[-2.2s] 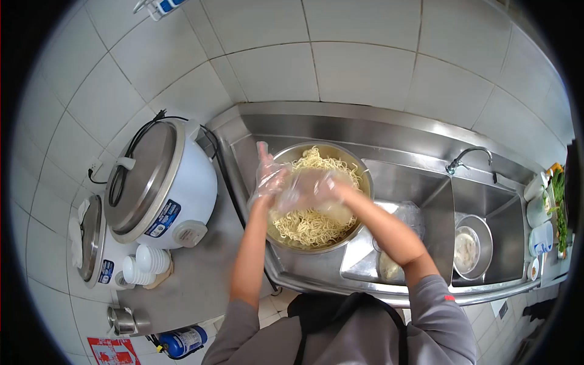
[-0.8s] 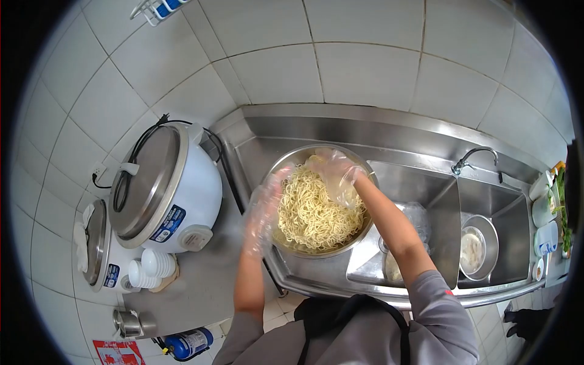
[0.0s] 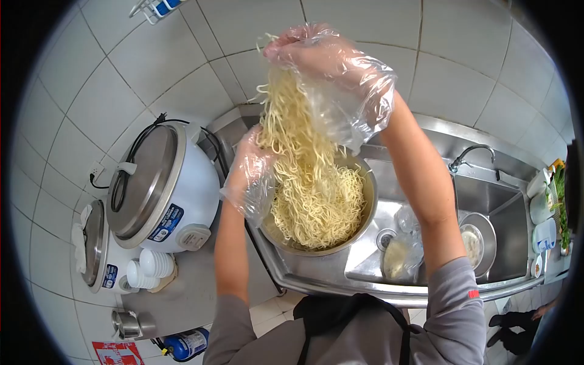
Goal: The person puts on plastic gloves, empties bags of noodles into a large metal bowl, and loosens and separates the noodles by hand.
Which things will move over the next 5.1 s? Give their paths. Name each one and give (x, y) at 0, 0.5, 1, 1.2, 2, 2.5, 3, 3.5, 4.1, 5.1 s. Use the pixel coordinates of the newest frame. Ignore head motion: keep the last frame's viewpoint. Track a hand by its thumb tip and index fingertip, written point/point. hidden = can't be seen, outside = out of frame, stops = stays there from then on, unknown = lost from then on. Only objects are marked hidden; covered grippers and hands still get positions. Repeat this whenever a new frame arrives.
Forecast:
pile of yellow noodles: (308, 173) (309, 190) (311, 178) (317, 202) (300, 176) (302, 188) (305, 179) (316, 204) (312, 176) (321, 195)
left hand: (281, 149)/(275, 126) (266, 126)/(265, 116) (277, 181)/(274, 159) (306, 225)/(310, 207) (225, 86)/(231, 84) (246, 96)/(261, 93) (305, 153)/(300, 148) (292, 181)/(295, 152) (275, 125)/(269, 108) (299, 193)/(302, 170)
right hand: (272, 74)/(276, 67) (298, 135)/(302, 124) (288, 98)/(288, 85) (332, 201)/(318, 184) (296, 83)/(302, 74) (324, 191)/(322, 168) (272, 36)/(278, 43) (327, 172)/(321, 153) (287, 90)/(292, 84) (310, 146)/(308, 142)

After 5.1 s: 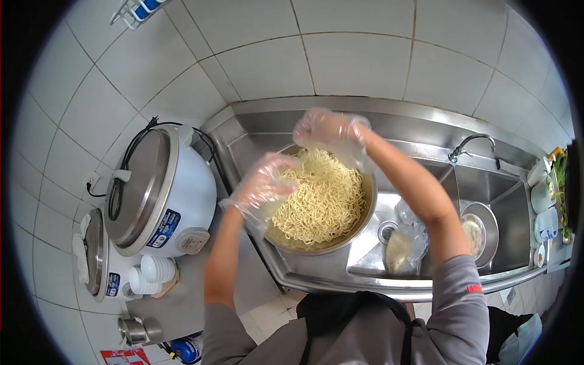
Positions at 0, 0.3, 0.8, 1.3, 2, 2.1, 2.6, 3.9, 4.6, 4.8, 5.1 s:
pile of yellow noodles: (318, 196) (313, 193) (301, 162) (312, 188) (298, 165) (292, 155) (297, 170) (309, 196) (305, 195) (307, 199) (303, 188)
left hand: (295, 193)/(297, 168) (312, 212)/(315, 199) (249, 108)/(246, 83) (276, 171)/(277, 151) (231, 107)/(216, 85) (214, 75)/(199, 57) (242, 73)/(232, 57) (263, 182)/(263, 167) (250, 182)/(252, 168) stops
right hand: (304, 143)/(302, 139) (314, 173)/(307, 156) (267, 64)/(278, 58) (295, 149)/(292, 124) (279, 59)/(277, 49) (270, 39)/(269, 36) (320, 191)/(323, 186) (314, 183)/(308, 166) (291, 141)/(285, 118) (319, 187)/(311, 167) (302, 117)/(301, 108)

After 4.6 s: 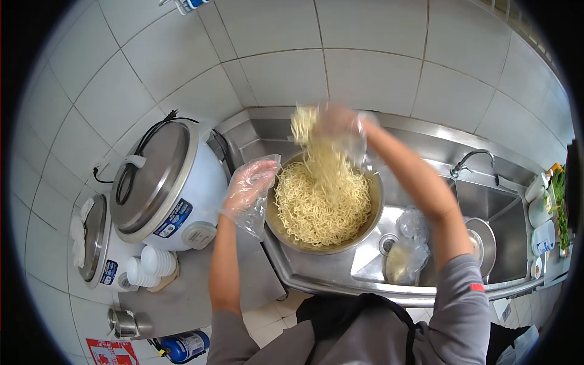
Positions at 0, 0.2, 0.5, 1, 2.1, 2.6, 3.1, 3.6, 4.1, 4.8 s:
pile of yellow noodles: (322, 192) (318, 203) (321, 186) (324, 199) (319, 171) (318, 186) (328, 172) (322, 171) (325, 186) (323, 200)
left hand: (272, 175)/(274, 164) (269, 179)/(270, 168) (270, 177)/(271, 167) (288, 186)/(287, 176) (269, 104)/(268, 93) (279, 118)/(288, 106) (301, 166)/(303, 152) (269, 141)/(267, 124) (323, 192)/(322, 170) (286, 181)/(285, 178)
right hand: (314, 140)/(309, 121) (330, 192)/(323, 173) (325, 121)/(323, 114) (323, 158)/(324, 135) (303, 41)/(318, 33) (347, 200)/(350, 191) (334, 85)/(333, 68) (319, 59)/(321, 55) (318, 49)/(316, 37) (370, 165)/(377, 165)

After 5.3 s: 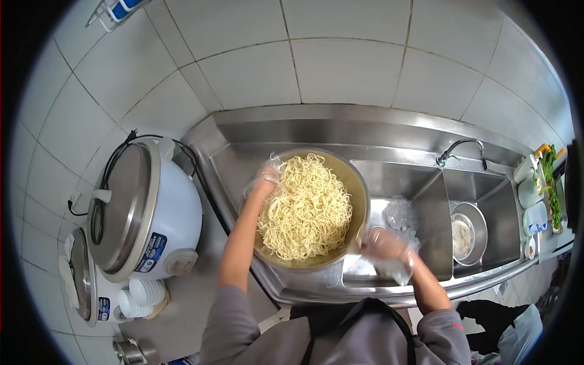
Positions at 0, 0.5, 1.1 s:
left hand: (278, 176)/(276, 171) (270, 175)/(257, 134) (275, 245)/(256, 192)
right hand: (353, 251)/(356, 248) (327, 282)/(329, 281) (332, 233)/(332, 229)

